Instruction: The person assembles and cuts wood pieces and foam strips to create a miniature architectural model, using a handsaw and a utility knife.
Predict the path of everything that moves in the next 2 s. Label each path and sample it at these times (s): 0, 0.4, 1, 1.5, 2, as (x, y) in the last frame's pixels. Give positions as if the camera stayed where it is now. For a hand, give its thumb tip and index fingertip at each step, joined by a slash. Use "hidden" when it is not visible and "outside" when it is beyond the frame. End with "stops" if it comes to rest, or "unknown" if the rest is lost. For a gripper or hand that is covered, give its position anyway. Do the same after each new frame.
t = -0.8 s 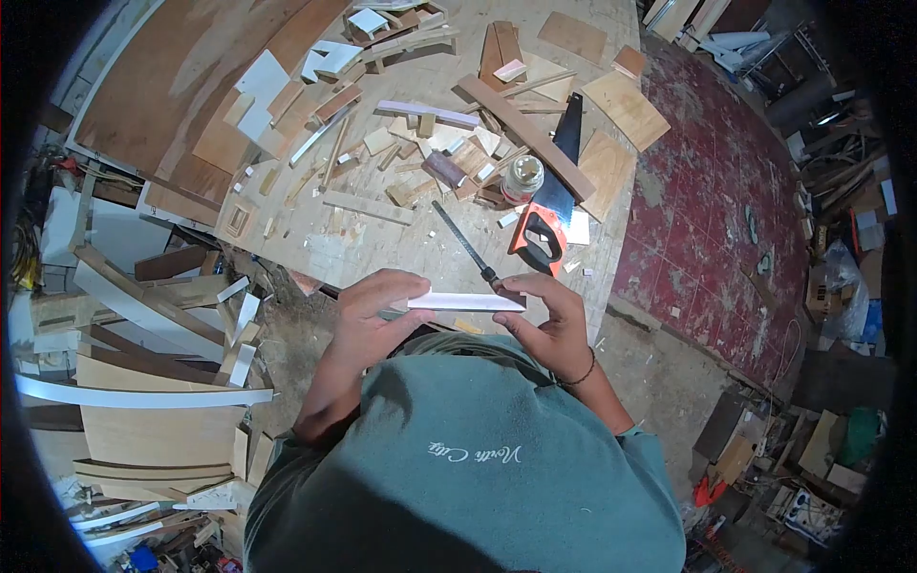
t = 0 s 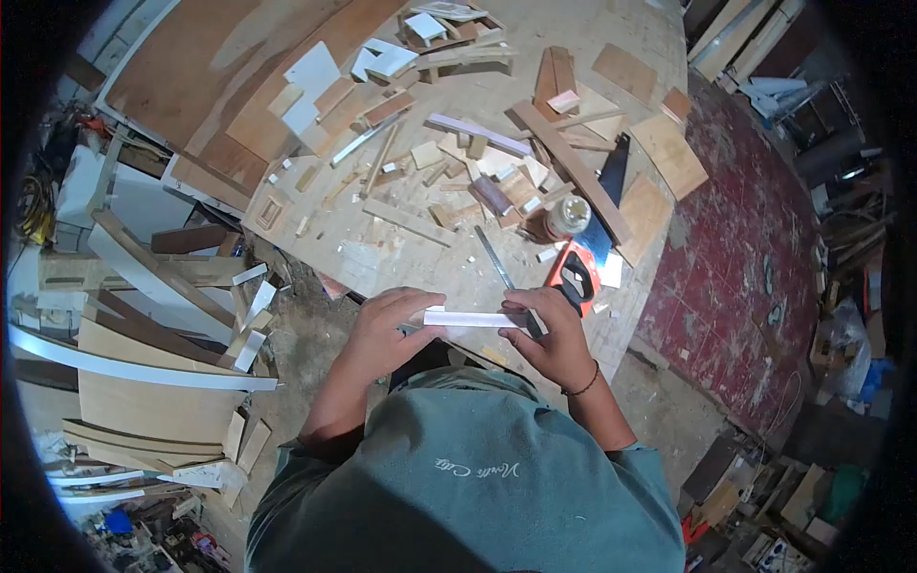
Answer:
white foam and wood strip: (471, 318) (369, 257) (294, 166) (292, 77) (265, 80)
left hand: (440, 330)/(440, 301) (344, 273)/(340, 248) (282, 186)/(275, 169) (279, 93)/(273, 80) (254, 97)/(248, 88)
right hand: (504, 331)/(508, 295) (400, 264)/(392, 236) (315, 160)/(305, 143) (318, 70)/(303, 57) (284, 68)/(273, 57)

